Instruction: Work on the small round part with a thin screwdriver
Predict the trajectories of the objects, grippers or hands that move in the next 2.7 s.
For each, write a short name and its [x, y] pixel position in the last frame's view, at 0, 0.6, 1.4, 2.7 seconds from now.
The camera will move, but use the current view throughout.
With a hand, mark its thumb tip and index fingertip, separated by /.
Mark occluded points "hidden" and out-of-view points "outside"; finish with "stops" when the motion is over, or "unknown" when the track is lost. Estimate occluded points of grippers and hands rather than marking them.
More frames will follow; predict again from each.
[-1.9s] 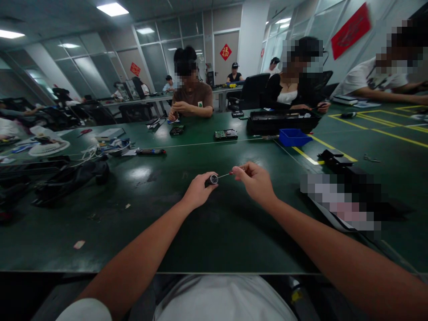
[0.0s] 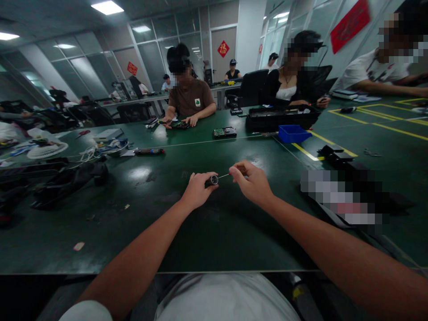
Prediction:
left hand: [216, 185]/[218, 176] [215, 184]/[216, 175] [216, 186]/[218, 176] [219, 193]/[220, 189]
right hand: [231, 169]/[231, 173] [233, 166]/[233, 166] [237, 162]/[235, 167] [237, 163]/[235, 166]

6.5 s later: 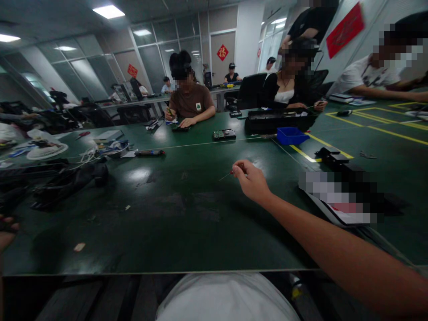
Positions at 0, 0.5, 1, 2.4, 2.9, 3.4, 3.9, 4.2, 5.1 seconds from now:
black cylindrical part with metal rim: hidden hidden [158, 178] [214, 180] stops

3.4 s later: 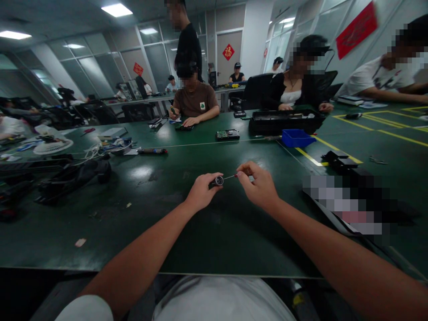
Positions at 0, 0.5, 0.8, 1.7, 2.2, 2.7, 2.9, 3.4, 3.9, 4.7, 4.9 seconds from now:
right hand: [237, 171]/[236, 174] [240, 168]/[235, 172] [239, 167]/[238, 167] [243, 162]/[240, 166] [240, 166]/[239, 168] [241, 167]/[235, 170] [240, 166]/[239, 165] [245, 160]/[243, 166] [238, 165]/[240, 172] [239, 168]/[235, 167] [242, 161]/[240, 166]

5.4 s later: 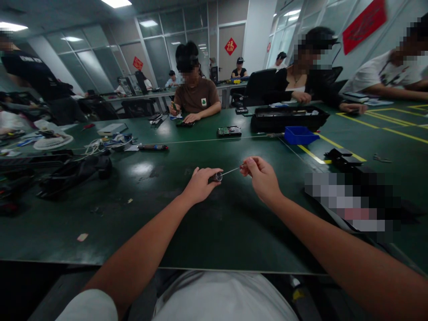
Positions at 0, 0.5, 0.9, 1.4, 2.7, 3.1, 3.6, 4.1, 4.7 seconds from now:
left hand: [219, 182]/[223, 172] [220, 182]/[223, 172] [220, 184]/[223, 173] [217, 182]/[222, 173] [217, 181]/[222, 171] [217, 182]/[222, 171] [216, 183]/[222, 173] [215, 178]/[217, 168] [226, 182]/[227, 179]

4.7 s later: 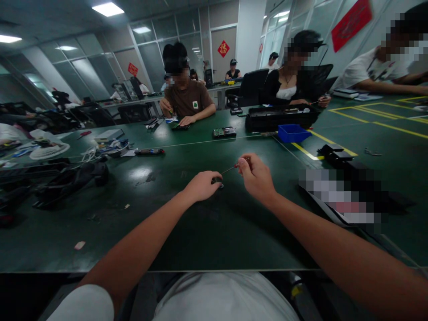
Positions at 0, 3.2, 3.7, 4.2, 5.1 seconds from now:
black cylindrical part with metal rim: [217, 180] hidden hidden [43, 189] [215, 183]
right hand: [240, 159]/[238, 162] [234, 165]/[232, 169] [233, 166]/[231, 169] [228, 169]/[229, 172] [243, 160]/[239, 167]

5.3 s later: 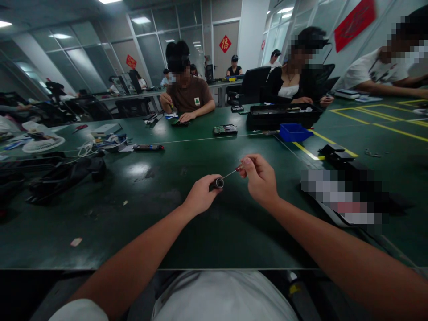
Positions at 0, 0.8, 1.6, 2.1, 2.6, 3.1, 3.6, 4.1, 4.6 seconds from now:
black cylindrical part with metal rim: [217, 184] [213, 180] [212, 181] [210, 179] [210, 180] [210, 180] [210, 181] [207, 176] [214, 189]
left hand: [220, 189]/[224, 180] [218, 185]/[220, 173] [215, 185]/[219, 174] [213, 183]/[217, 173] [213, 184]/[217, 173] [215, 185]/[217, 173] [215, 186]/[217, 174] [212, 180]/[212, 170] [221, 192]/[223, 189]
right hand: [245, 158]/[240, 163] [234, 164]/[242, 172] [237, 164]/[230, 163] [241, 155]/[240, 163] [234, 161]/[232, 166] [235, 162]/[232, 167] [236, 164]/[233, 167] [238, 161]/[235, 164] [235, 163]/[232, 167]

